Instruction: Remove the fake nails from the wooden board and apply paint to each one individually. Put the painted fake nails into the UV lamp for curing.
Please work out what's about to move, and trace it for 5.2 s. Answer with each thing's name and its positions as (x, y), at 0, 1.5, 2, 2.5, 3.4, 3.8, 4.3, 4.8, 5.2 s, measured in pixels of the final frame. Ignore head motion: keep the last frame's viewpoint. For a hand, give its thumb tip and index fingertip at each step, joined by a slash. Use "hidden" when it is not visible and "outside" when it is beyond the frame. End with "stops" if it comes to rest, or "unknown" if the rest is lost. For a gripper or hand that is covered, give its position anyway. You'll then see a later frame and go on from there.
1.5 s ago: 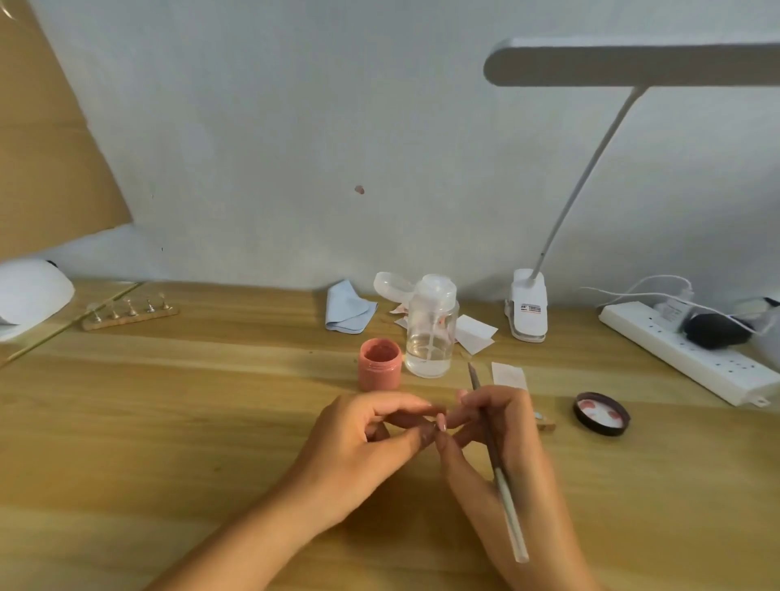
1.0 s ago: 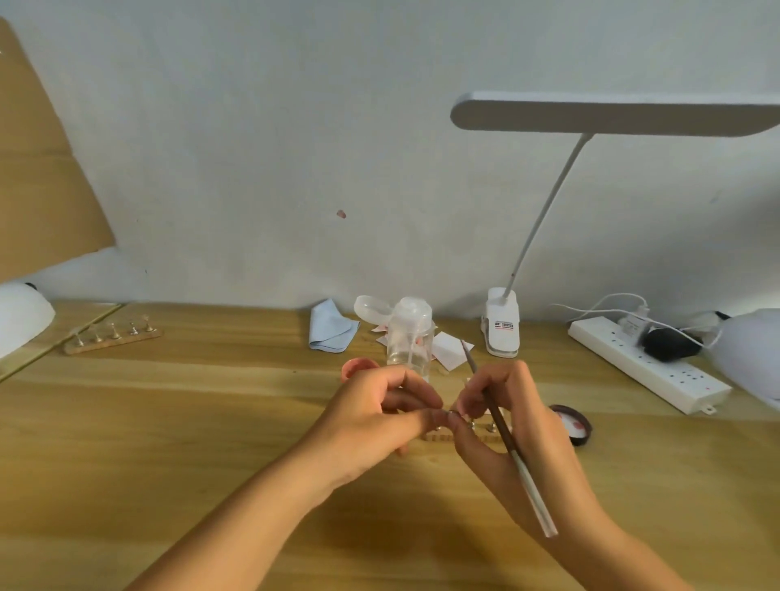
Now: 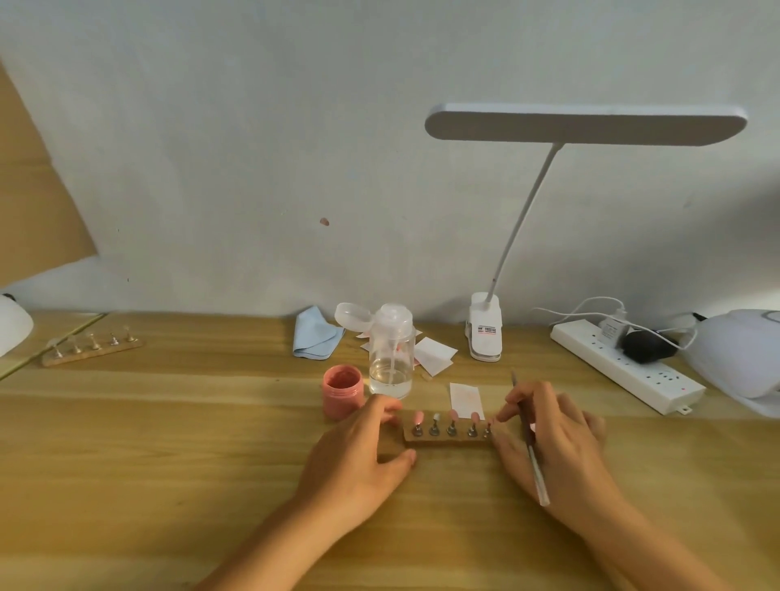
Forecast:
thin nail brush: (529, 442) (444, 362) (545, 346) (663, 370) (653, 379) (653, 380) (652, 382) (653, 383) (661, 381)
wooden board with pink nails: (451, 436) outside outside outside stops
left hand: (419, 453)/(408, 408) (442, 390)/(462, 416) (551, 366)/(566, 387) (671, 394)/(680, 410) (657, 400)/(674, 419) (655, 399)/(675, 418) (656, 399)/(676, 419) (657, 401)/(677, 421) (665, 398)/(680, 418)
right hand: (496, 445)/(508, 411) outside unknown

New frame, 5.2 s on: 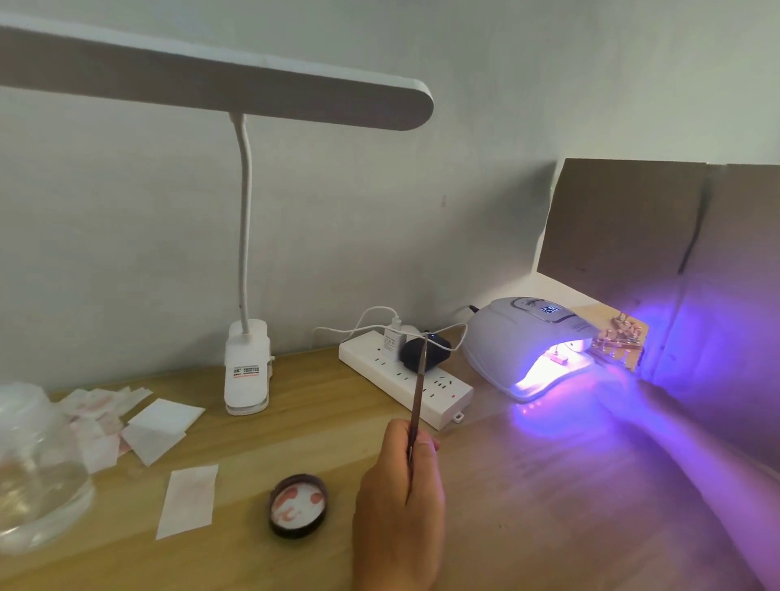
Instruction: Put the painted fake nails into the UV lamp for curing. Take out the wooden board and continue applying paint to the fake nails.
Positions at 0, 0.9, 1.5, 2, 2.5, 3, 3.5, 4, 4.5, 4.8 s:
thin nail brush: (416, 408) outside hidden hidden outside outside outside outside outside outside
right hand: (597, 384)/(611, 367) outside unknown

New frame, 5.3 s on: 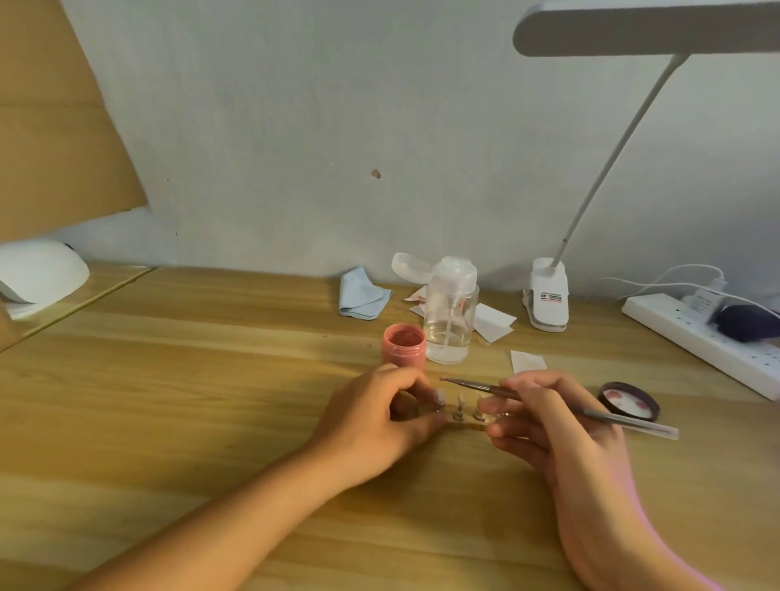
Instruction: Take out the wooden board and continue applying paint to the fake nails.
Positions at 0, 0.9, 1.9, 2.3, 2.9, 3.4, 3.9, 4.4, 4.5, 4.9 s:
thin nail brush: (563, 407) (574, 427) (579, 428) (521, 353) (476, 319) (567, 438) (557, 443) (567, 444) (534, 405) (447, 322)
left hand: (447, 420)/(439, 405) (449, 421)/(442, 409) (447, 422)/(444, 409) (442, 411)/(432, 405) (432, 407)/(434, 405) (440, 409)/(440, 410) (440, 411)/(441, 410) (436, 412)/(446, 408) stops
right hand: (513, 382)/(504, 394) (500, 403)/(506, 415) (505, 405)/(515, 416) (475, 347)/(469, 342) (453, 314)/(455, 323) (501, 408)/(510, 418) (493, 412)/(507, 425) (503, 405)/(508, 399) (473, 380)/(483, 378) (427, 323)/(432, 327)

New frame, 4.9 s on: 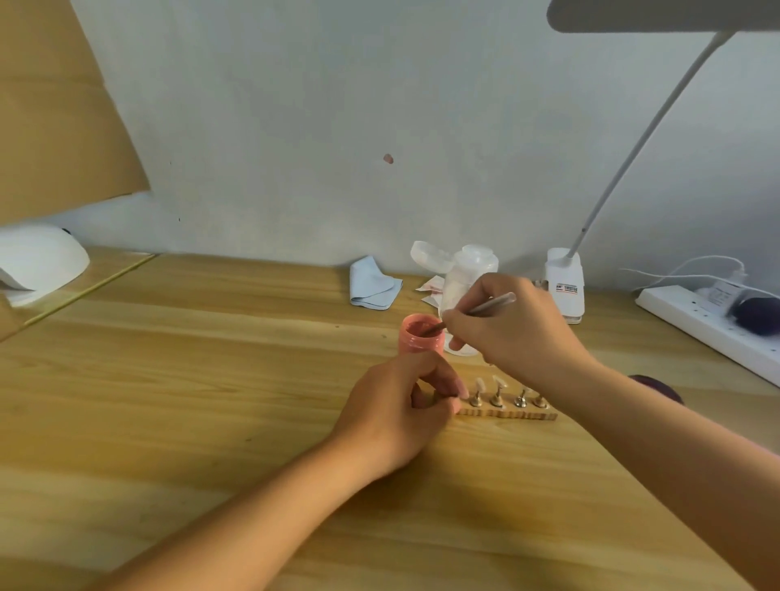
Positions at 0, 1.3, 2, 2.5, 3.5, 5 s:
thin nail brush: (470, 313) (587, 428) (602, 435) (583, 431) (609, 428) (617, 430)
right hand: (449, 314)/(455, 318) (514, 397)/(530, 413) (516, 404)/(535, 414) (508, 398)/(523, 408) (534, 393)/(554, 414) (550, 385)/(546, 388)

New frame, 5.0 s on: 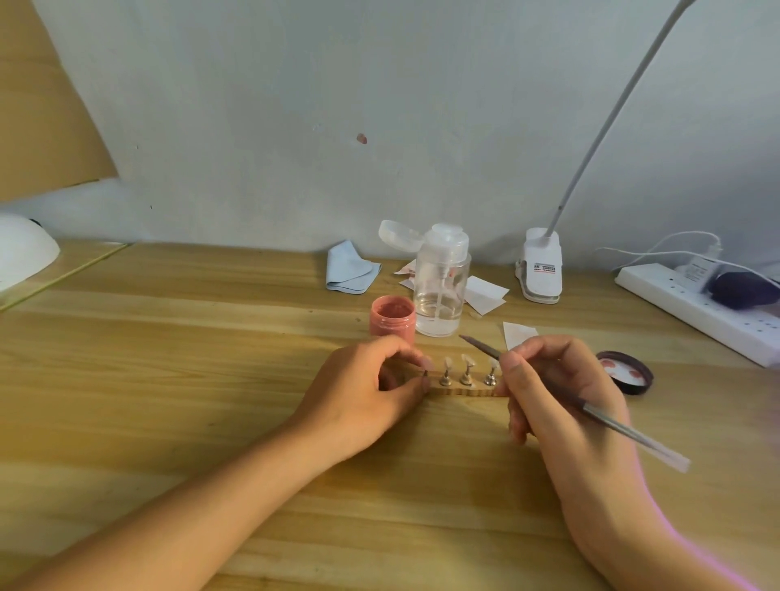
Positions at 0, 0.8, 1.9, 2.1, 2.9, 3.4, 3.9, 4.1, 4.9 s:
thin nail brush: (575, 401) (566, 426) (500, 313) (447, 289) (558, 413) (574, 414) (552, 408) (570, 416) (565, 422)
right hand: (509, 358)/(508, 363) (485, 396)/(502, 403) (462, 306)/(469, 304) (423, 288)/(431, 295) (496, 383)/(504, 397) (501, 389)/(514, 406) (488, 374)/(498, 392) (497, 389)/(512, 407) (487, 392)/(502, 402)

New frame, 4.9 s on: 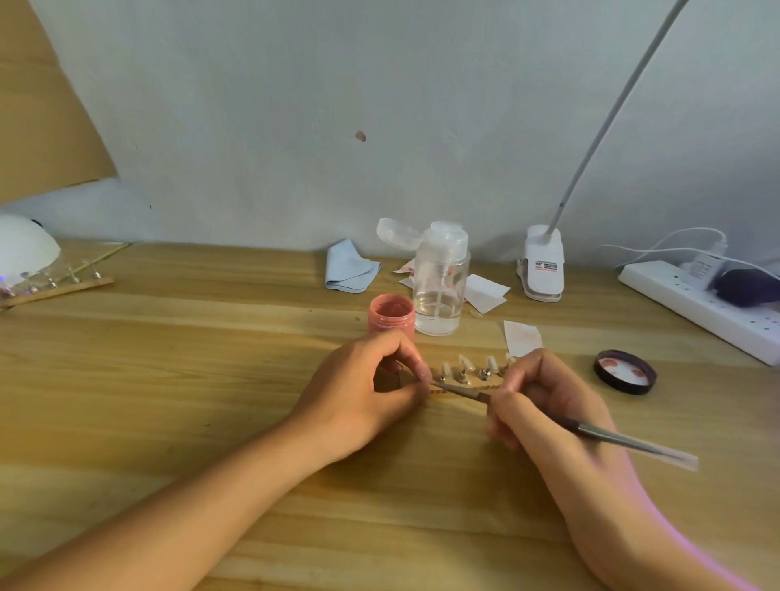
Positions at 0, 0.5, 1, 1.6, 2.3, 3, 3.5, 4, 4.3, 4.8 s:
thin nail brush: (565, 423) (566, 420) (570, 396) (441, 288) (577, 411) (560, 421) (561, 421) (544, 436) (552, 429) (559, 434)
wooden board with clear nails: (463, 384) (460, 387) (444, 388) stops
right hand: (486, 393)/(501, 402) (486, 383)/(505, 399) (512, 374)/(498, 358) (418, 293)/(423, 296) (498, 378)/(505, 388) (469, 383)/(492, 393) (487, 374)/(486, 371) (467, 403)/(484, 394) (479, 401)/(486, 390) (481, 399)/(489, 397)

